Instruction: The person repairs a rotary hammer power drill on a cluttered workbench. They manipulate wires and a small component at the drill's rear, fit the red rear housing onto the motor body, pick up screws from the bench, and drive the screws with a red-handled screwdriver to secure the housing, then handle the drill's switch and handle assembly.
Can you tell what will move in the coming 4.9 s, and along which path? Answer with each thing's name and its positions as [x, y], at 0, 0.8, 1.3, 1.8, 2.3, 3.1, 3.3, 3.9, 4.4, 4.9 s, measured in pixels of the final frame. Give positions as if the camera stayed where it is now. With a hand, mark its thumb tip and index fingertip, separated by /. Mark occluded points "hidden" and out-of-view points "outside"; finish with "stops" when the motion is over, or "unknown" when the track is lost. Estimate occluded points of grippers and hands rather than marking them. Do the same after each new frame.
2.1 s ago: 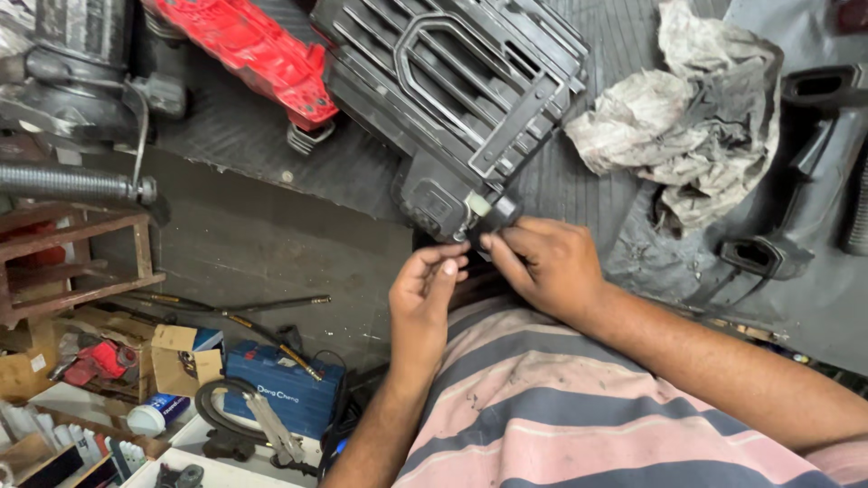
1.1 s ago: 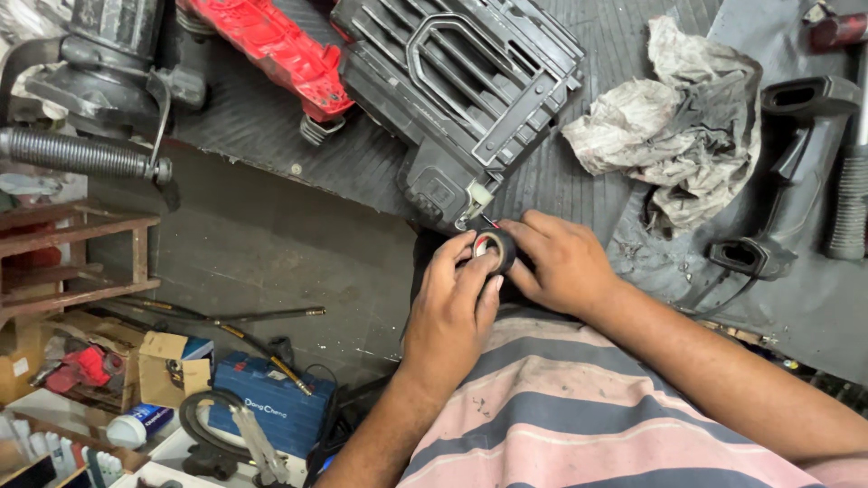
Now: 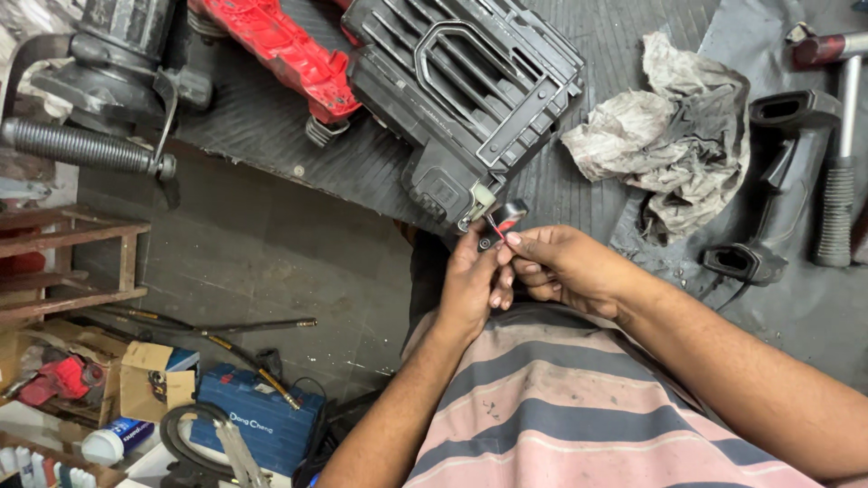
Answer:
black electrical tape roll: [506, 217] [505, 222] [490, 253] [498, 227] [514, 222] [488, 252] [503, 241] [496, 267] [506, 243] [500, 258]
red and black wire: [498, 230] [498, 238] [499, 237] [498, 249] [497, 257] [505, 260] [499, 261] [503, 253] [497, 265] [505, 256]
left hand: [499, 243]/[499, 222] [486, 240]/[480, 227] [501, 278]/[491, 251] [490, 246]/[482, 228] [494, 227]/[502, 212] [470, 260]/[465, 240] [488, 239]/[495, 224] [500, 285]/[496, 269] [482, 246]/[480, 235] [498, 267]/[504, 262]
right hand: [514, 238]/[510, 264] [510, 259]/[516, 256] [517, 254]/[515, 254] [510, 267]/[505, 262] [505, 277]/[506, 275] [514, 272]/[507, 267] [506, 277]/[501, 273] [523, 273]/[520, 283] [510, 290]/[505, 281] [522, 274]/[514, 290]

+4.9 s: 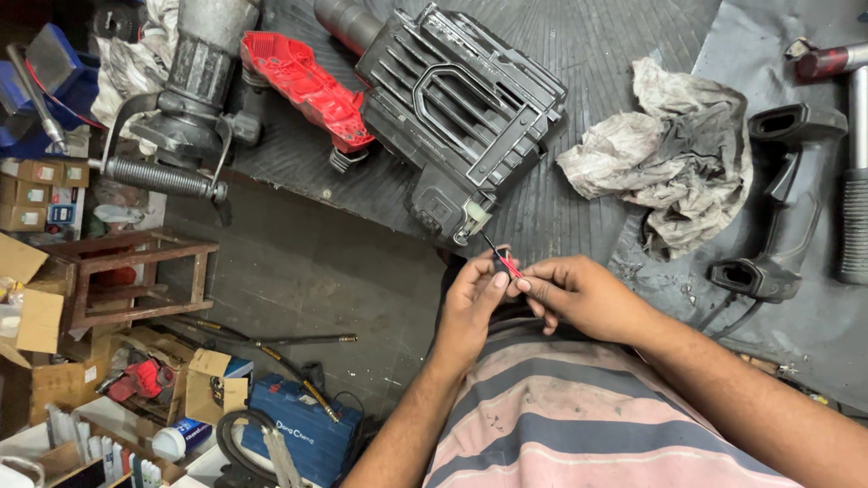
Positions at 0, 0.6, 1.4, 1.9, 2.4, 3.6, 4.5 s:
black electrical tape roll: [503, 268] [519, 258] [519, 254] [518, 263] [514, 267] [521, 255] [492, 276]
red and black wire: [509, 267] [507, 284] [512, 287] [510, 280] [514, 288] [521, 278] [519, 264]
left hand: [500, 277]/[508, 272] [502, 263]/[495, 252] [487, 271]/[492, 264] [503, 250]/[523, 253] [495, 284]/[500, 267] [490, 282]/[494, 260] [511, 285]/[485, 256]
right hand: [524, 284]/[518, 300] [516, 301]/[516, 296] [517, 301]/[526, 302] [516, 295]/[526, 318] [520, 308]/[522, 305] [530, 299]/[533, 294] [518, 255]/[505, 253]

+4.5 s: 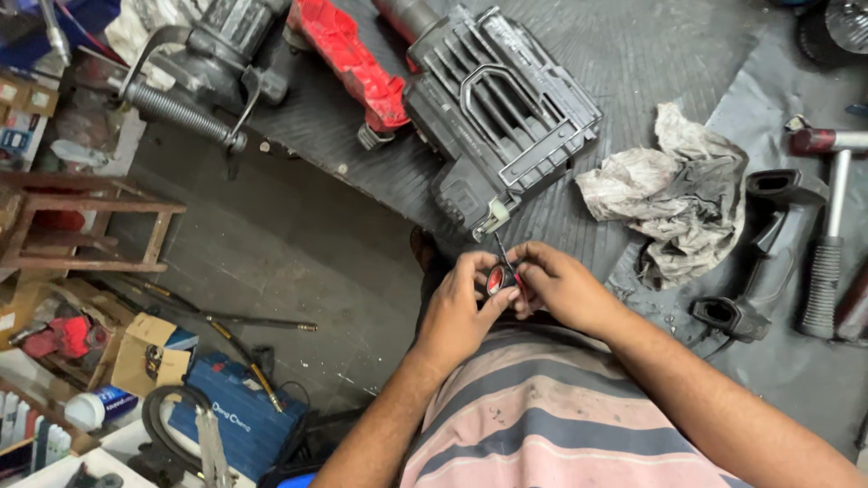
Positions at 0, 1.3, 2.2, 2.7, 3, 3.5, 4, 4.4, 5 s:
black electrical tape roll: [498, 281] [411, 290] [324, 115] [328, 116] [330, 117] stops
red plastic rear housing: [350, 61] [350, 61] [350, 61] [344, 59] [325, 65] [768, 225] [733, 320] [702, 323] [638, 334]
red and black wire: [515, 277] [533, 276] [526, 275] [529, 294] [526, 282] [525, 278] [524, 275] [527, 278] [552, 260]
left hand: [511, 294]/[489, 263] [408, 273]/[420, 284] [335, 126]/[321, 77] [331, 95]/[344, 75] [294, 95]/[314, 84] [728, 308]/[754, 235] [511, 303]/[527, 280] [519, 278]/[537, 259] [538, 263]/[549, 253]
right hand: [519, 267]/[506, 264] [511, 290]/[523, 284] [529, 264]/[536, 290] [550, 312]/[536, 336] [594, 333]/[599, 346] [533, 351]/[580, 260] [608, 393]/[627, 300] [598, 398]/[604, 310] [719, 375]/[678, 359]

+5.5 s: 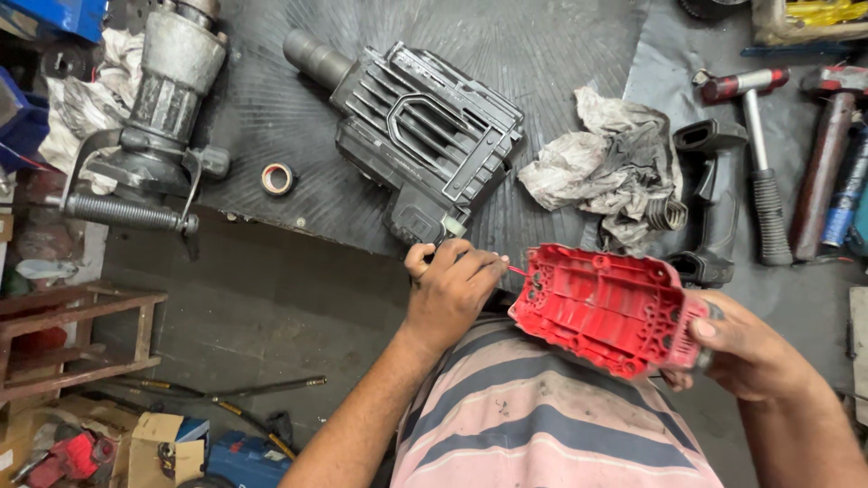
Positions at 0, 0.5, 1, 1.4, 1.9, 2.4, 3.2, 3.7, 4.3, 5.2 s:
red plastic rear housing: [608, 309] [587, 275] [538, 213] [510, 208] [491, 201] [493, 216] [498, 282] [490, 231] [467, 237] [480, 302]
black rotary hammer motor body: [429, 133] [429, 133] [429, 133] [429, 133] [429, 133] [425, 164] [441, 210] [457, 145] [449, 142] [456, 142]
left hand: [496, 274]/[503, 264] [486, 275]/[500, 262] [480, 270]/[475, 243] [481, 245]/[480, 219] [394, 153]/[387, 153] [433, 38]/[405, 43] [473, 124]/[471, 111] [437, 42]/[453, 48] [444, 143]/[476, 130] [493, 326]/[505, 314]
right hand: [701, 324]/[654, 332] [679, 277]/[636, 287] [629, 218]/[549, 229] [512, 209]/[505, 189] [495, 204]/[506, 173] [490, 222]/[498, 197] [490, 300]/[511, 263] [448, 267]/[501, 223] [420, 265]/[530, 210] [510, 296]/[530, 237]

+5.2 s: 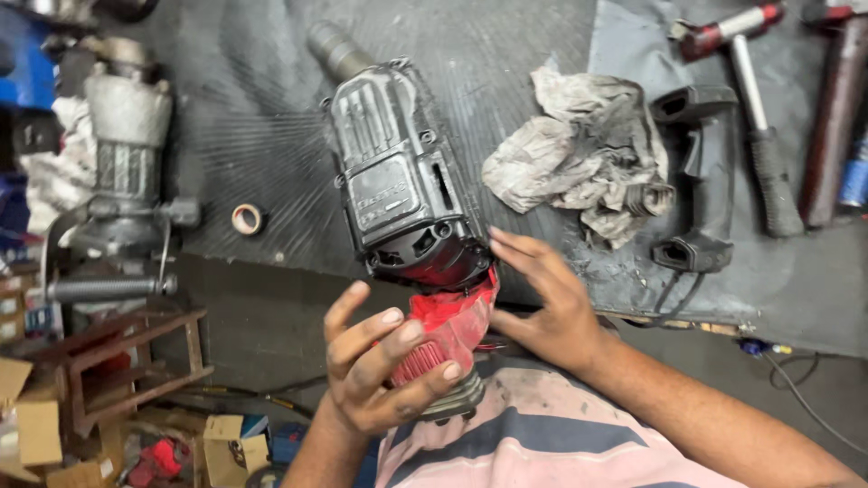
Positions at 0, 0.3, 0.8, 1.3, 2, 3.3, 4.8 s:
red plastic rear housing: [442, 339] [450, 350] [458, 366] [458, 370] [448, 301] [431, 257] [415, 254]
black rotary hammer motor body: [393, 169] [393, 169] [393, 169] [393, 169] [393, 169] [413, 161] [390, 153]
left hand: [455, 366]/[453, 366] [448, 361]/[408, 349] [441, 392]/[413, 396] [440, 392]/[413, 394] [442, 309]/[398, 271] [428, 304]/[361, 196] outside
right hand: [487, 312]/[496, 253] [514, 304]/[524, 264] [542, 292]/[566, 244] [520, 308]/[507, 278] [493, 314]/[505, 255] [456, 283]/[454, 175] [595, 232]/[607, 179]

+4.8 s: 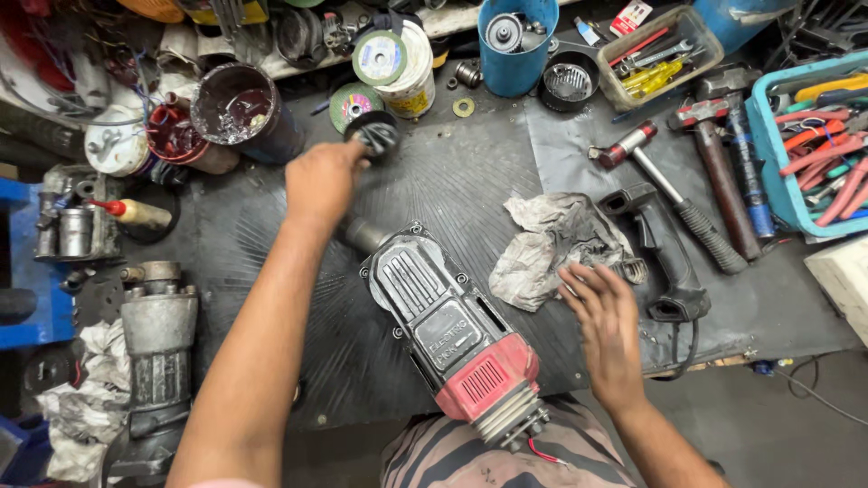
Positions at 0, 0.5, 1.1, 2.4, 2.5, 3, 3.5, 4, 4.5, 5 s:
red plastic rear housing: [488, 380] [488, 380] [488, 380] [487, 387] [486, 386] [501, 373] [473, 384] [481, 378] [489, 393] [573, 451]
round black vented cap: [373, 136] [524, 186] [484, 162] [425, 177] stops
bunch of black screws: [376, 137] [527, 192] hidden [492, 171] stops
left hand: [369, 156]/[359, 153] [471, 296]/[463, 254] [375, 373]/[372, 347] [506, 434]/[418, 416] [517, 434]/[438, 417] [507, 401]/[494, 394] [512, 398]/[485, 375] [515, 404]/[432, 399] [514, 426]/[438, 415] [556, 487]/outside
right hand: [610, 314]/[597, 269] [560, 148]/[504, 150] [474, 191]/[460, 153] [557, 313]/[548, 243] [572, 423]/[542, 309] [523, 424]/[530, 328] [576, 487]/[547, 360] [565, 469]/[550, 351] [576, 477]/[551, 362] [609, 432]/[613, 420]

